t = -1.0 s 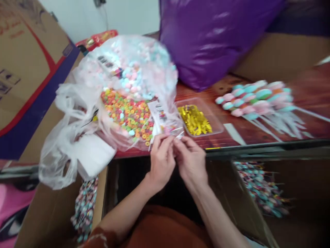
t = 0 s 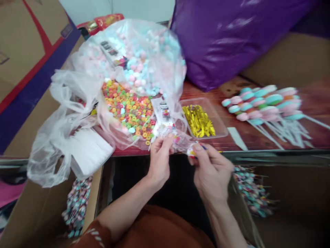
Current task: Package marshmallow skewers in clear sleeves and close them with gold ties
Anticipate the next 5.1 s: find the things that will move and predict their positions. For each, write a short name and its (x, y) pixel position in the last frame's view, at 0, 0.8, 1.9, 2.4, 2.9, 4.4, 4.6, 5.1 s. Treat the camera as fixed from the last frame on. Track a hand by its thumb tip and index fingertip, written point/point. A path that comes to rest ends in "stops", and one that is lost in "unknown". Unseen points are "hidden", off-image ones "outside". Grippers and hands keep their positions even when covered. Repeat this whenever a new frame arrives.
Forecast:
clear printed sleeve: (179, 142) (185, 141) (186, 128) (176, 123) (179, 131) (185, 133) stops
pastel marshmallow skewer: hidden hidden hidden (229, 136) (204, 149) (191, 147) (189, 145) (188, 146)
left hand: (176, 134)/(173, 147) (179, 134)/(176, 138) (174, 118)/(167, 122) (164, 116)/(162, 119) (173, 120)/(168, 120) (182, 131)/(177, 130) (191, 133)/(183, 131) (185, 132)/(181, 128)
right hand: (196, 144)/(195, 158) (196, 144)/(194, 157) (308, 109)/(301, 111) (255, 157)/(250, 155) (234, 166)/(227, 165) (209, 164)/(201, 170) (207, 164)/(198, 169) (205, 164)/(196, 168)

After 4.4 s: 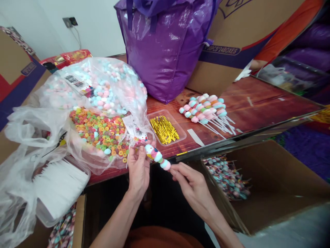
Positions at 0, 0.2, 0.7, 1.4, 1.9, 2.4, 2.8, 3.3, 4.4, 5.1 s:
pastel marshmallow skewer: (157, 156) (156, 155) (154, 156) (157, 156) (153, 156) (154, 157) (153, 155) (151, 154) (147, 155) (151, 152)
left hand: (145, 145)/(143, 144) (151, 146)/(148, 144) (147, 146)/(146, 142) (154, 148)/(154, 147) (156, 150)/(158, 150) (144, 143)/(148, 145) (146, 144)/(151, 148) (146, 146)/(151, 146) (147, 146)/(151, 148) (152, 153)/(159, 155)
right hand: (172, 169)/(168, 175) (171, 168)/(166, 175) (169, 169)/(164, 175) (171, 167)/(168, 173) (162, 170)/(161, 176) (166, 169)/(165, 177) (166, 165)/(165, 174) (164, 169)/(159, 173) (159, 171)/(152, 174) (163, 167)/(158, 169)

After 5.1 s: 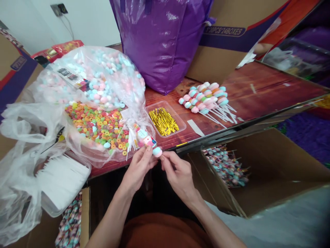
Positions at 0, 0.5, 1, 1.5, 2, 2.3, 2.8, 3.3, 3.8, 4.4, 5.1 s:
clear printed sleeve: (144, 136) (142, 139) (141, 141) (142, 140) (139, 140) (139, 140) (144, 138) (142, 136) (140, 135) (137, 133) (127, 127)
pastel marshmallow skewer: (150, 143) (146, 145) (147, 147) (145, 145) (141, 144) (142, 145) (145, 138) (142, 136) (140, 134) (137, 133) (127, 127)
left hand: (150, 145)/(158, 146) (145, 134)/(150, 137) (144, 135)/(151, 142) (148, 139)/(154, 143) (147, 139)/(152, 142) (138, 134)/(144, 137) (153, 143)/(161, 145) (149, 136)/(153, 139) (150, 140)/(153, 143) (153, 147)/(157, 140) (132, 138)/(132, 147)
right hand: (162, 158)/(158, 160) (157, 158)/(156, 164) (161, 158)/(159, 164) (158, 157)/(153, 161) (153, 164)/(152, 173) (154, 165)/(152, 174) (156, 157)/(155, 167) (152, 157)/(152, 167) (151, 161)/(151, 169) (151, 147)/(151, 158) (161, 121)/(159, 124)

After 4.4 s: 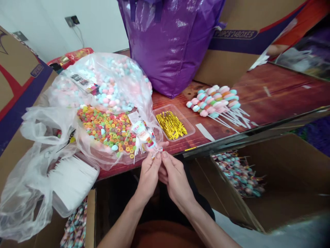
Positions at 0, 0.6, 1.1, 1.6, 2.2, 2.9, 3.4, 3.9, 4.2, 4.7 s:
clear printed sleeve: (146, 137) (136, 131) (141, 130) (156, 132) (161, 135) (167, 139) (165, 139) (166, 188) (172, 149) (237, 150)
pastel marshmallow skewer: (146, 137) (136, 131) (141, 130) (156, 132) (161, 135) (167, 139) (165, 139) (166, 188) (172, 149) (237, 150)
gold twist tie: hidden hidden hidden (147, 147) (151, 149) (162, 155) (163, 157) (176, 157) (180, 173) (224, 172)
left hand: (163, 152)/(165, 144) (142, 142)/(141, 151) (146, 142)/(144, 146) (153, 144)/(150, 146) (157, 148)/(153, 154) (164, 155)/(163, 155) (164, 156)/(158, 157) (154, 149)/(173, 164) (180, 164)/(185, 172) (161, 143)/(164, 145)
right hand: (160, 152)/(160, 162) (169, 125)/(167, 128) (175, 120)/(172, 118) (152, 150)/(158, 155) (159, 151)/(161, 157) (164, 154)/(166, 161) (171, 164)/(161, 159) (182, 159)/(178, 167) (188, 169)/(182, 174) (226, 172)/(222, 177)

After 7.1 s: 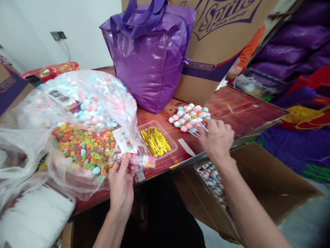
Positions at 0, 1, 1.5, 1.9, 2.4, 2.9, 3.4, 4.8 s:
clear printed sleeve: (136, 160) (123, 164) (122, 165) (119, 166) (120, 169) (122, 166) (126, 166) (126, 167)
pastel marshmallow skewer: hidden (157, 170) (148, 171) (146, 172) (146, 173) (144, 174) (142, 174) (139, 173)
left hand: (129, 153)/(125, 158) (119, 158)/(118, 160) (120, 160)/(122, 161) (115, 161)/(116, 161) (119, 162)/(121, 163) (129, 162)/(129, 161) (132, 162)/(131, 161) (126, 160)/(128, 162)
right hand: (197, 125)/(199, 126) (178, 178)/(174, 181) (170, 182)/(167, 186) (167, 182)/(164, 188) (167, 184)/(162, 186) (163, 187)/(161, 198) (157, 187)/(157, 197) (159, 188)/(151, 186)

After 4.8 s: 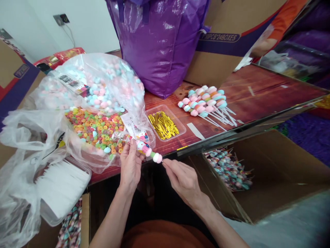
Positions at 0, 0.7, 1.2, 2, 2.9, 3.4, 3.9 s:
clear printed sleeve: (136, 144) (139, 142) (143, 142) (142, 137) (137, 140) (125, 137) (132, 135)
pastel marshmallow skewer: (148, 152) (151, 152) (148, 146) (142, 136) (137, 140) (125, 137) (132, 135)
left hand: (135, 139)/(137, 142) (141, 140)/(143, 140) (151, 145)/(152, 144) (152, 146)/(154, 146) (150, 151)/(154, 154) (136, 148)/(138, 154) (137, 146)/(136, 151)
right hand: (167, 165)/(159, 164) (165, 161)/(164, 171) (158, 156)/(158, 165) (154, 160)/(153, 168) (152, 157)/(151, 167) (144, 154)/(148, 167) (158, 121)/(158, 123)

